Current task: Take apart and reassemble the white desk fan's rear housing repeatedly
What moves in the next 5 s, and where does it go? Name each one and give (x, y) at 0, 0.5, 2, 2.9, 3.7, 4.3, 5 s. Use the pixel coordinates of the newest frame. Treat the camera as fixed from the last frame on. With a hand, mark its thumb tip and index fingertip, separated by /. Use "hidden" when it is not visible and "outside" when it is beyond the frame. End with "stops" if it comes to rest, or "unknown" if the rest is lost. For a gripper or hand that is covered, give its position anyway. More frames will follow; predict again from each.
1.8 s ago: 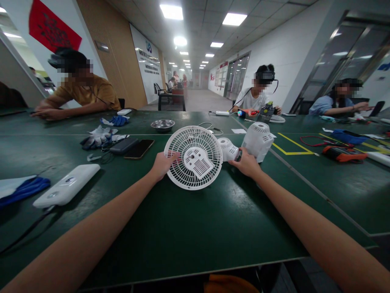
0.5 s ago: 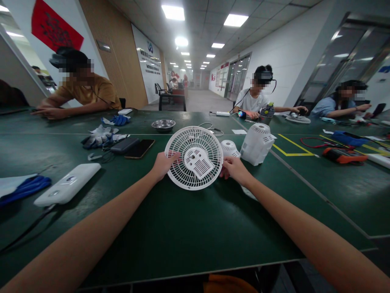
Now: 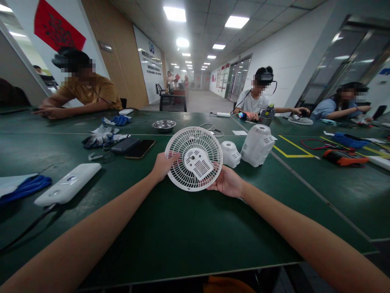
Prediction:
white round fan grille with motor: (194, 159) (194, 159) (194, 172) stops
right hand: (213, 162)/(203, 169) (213, 164)/(205, 166) (215, 169)/(216, 166) (216, 164)/(215, 162) (212, 162)/(214, 159) (211, 162)/(215, 157) (210, 165)/(210, 153)

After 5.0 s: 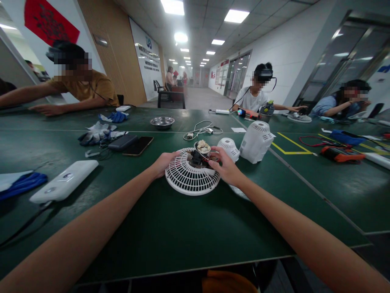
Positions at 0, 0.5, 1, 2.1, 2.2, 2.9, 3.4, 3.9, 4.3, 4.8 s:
white round fan grille with motor: (193, 169) (193, 169) (192, 169) (193, 172) (193, 172) (193, 172) (194, 173) (193, 181) stops
white vented motor cover: (228, 148) (226, 148) (225, 149) (202, 153) (203, 153) (204, 153) (204, 153) (203, 158) stops
left hand: (180, 154)/(183, 156) (180, 154)/(183, 156) (180, 154)/(182, 156) (181, 154)/(184, 156) (181, 154)/(184, 155) (181, 154)/(184, 155) (185, 156)/(185, 146) (195, 173)/(194, 158) stops
right hand: (209, 161)/(209, 149) (225, 153)/(224, 144) (226, 159)/(235, 143) (209, 168)/(212, 148) (210, 168)/(212, 147) (211, 167)/(214, 147) (208, 166)/(212, 144) (207, 173)/(209, 148) stops

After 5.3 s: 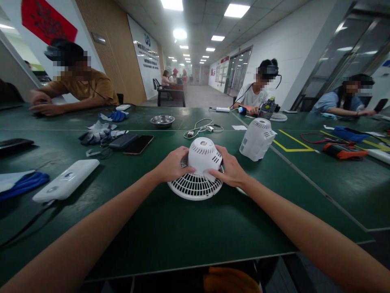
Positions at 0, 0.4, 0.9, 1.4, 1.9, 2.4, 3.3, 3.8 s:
white round fan grille with motor: (196, 177) (199, 176) (198, 176) (198, 174) (199, 168) stops
left hand: (195, 168)/(196, 152) (198, 177)/(195, 137) (198, 176)/(199, 143) (199, 170)/(193, 139) (181, 151)/(182, 150) (181, 151)/(182, 154) (182, 152)/(183, 154) (178, 148)/(183, 152)
right hand: (208, 171)/(212, 145) (213, 173)/(209, 143) (213, 175)/(207, 145) (208, 174)/(213, 140) (224, 159)/(219, 139) (214, 166)/(218, 140) (211, 161)/(211, 137) (212, 168)/(219, 138)

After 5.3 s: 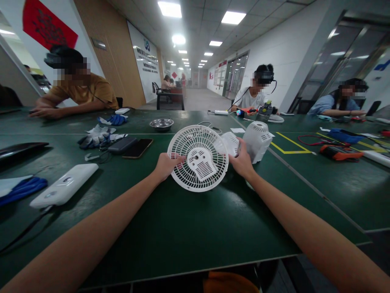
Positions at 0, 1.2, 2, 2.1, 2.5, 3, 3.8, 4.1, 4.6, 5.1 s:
stack of white motor covers: (257, 142) (255, 140) (240, 139) (240, 139) (260, 136) (259, 140) (259, 142) stops
white vented motor cover: hidden hidden hidden hidden hidden (268, 128) (271, 128) (270, 128) (274, 122) (228, 147)
right hand: (226, 154)/(235, 137) (250, 151)/(264, 142) (233, 149)/(248, 140) (235, 148)/(250, 140) (254, 144)/(271, 137) (262, 138)/(276, 132) (264, 137)/(279, 132) (263, 138)/(278, 130) (267, 136)/(286, 127) (227, 154)/(235, 144)

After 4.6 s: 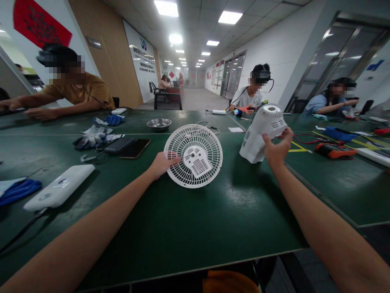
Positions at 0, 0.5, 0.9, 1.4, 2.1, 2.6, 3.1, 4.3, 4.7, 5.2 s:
white round fan grille with motor: (193, 156) (193, 156) (193, 156) (194, 157) (194, 156) (194, 155) (197, 152) (191, 169) stops
white vented motor cover: (270, 121) (226, 146) (225, 149) (221, 148) stops
left hand: (182, 159)/(180, 157) (182, 159)/(179, 158) (182, 159)/(179, 157) (182, 158)/(179, 157) (182, 158)/(179, 158) (182, 159)/(179, 160) (175, 148)/(177, 154) (179, 156)/(183, 157) stops
right hand: (264, 135)/(283, 126) (225, 153)/(233, 143) (223, 160)/(233, 153) (229, 148)/(235, 156) (208, 163)/(208, 167) (209, 160)/(207, 169) (215, 153)/(215, 157) (209, 171)/(214, 166) (214, 166)/(218, 163) (215, 164)/(219, 167)

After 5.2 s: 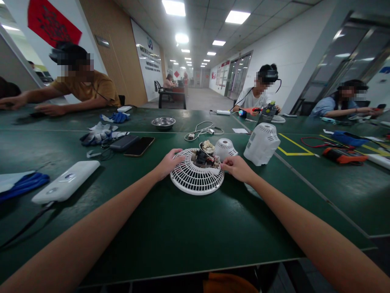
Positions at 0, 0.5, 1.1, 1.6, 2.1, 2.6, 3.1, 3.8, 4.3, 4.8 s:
white round fan grille with motor: (197, 169) (197, 169) (198, 169) (198, 169) (197, 169) (195, 172) (196, 175) (196, 177) (197, 183) (197, 183)
white vented motor cover: (225, 150) (225, 150) (225, 150) (225, 150) (227, 150) (221, 137) (205, 152) (206, 156) (207, 160) (207, 160)
left hand: (186, 156)/(183, 150) (188, 158)/(184, 150) (188, 157)/(184, 150) (188, 157)/(184, 150) (189, 158)/(185, 151) (186, 158)/(185, 151) (193, 166)/(193, 148) (197, 170)/(194, 156) (197, 175)/(197, 159) (198, 174)/(197, 161)
right hand: (219, 165)/(223, 169) (221, 162)/(224, 165) (221, 161)/(223, 165) (223, 160)/(226, 166) (227, 161)/(233, 146) (228, 149)/(228, 144) (211, 167)/(217, 146) (212, 170)/(214, 148) (212, 174)/(216, 155) (212, 172)/(213, 147)

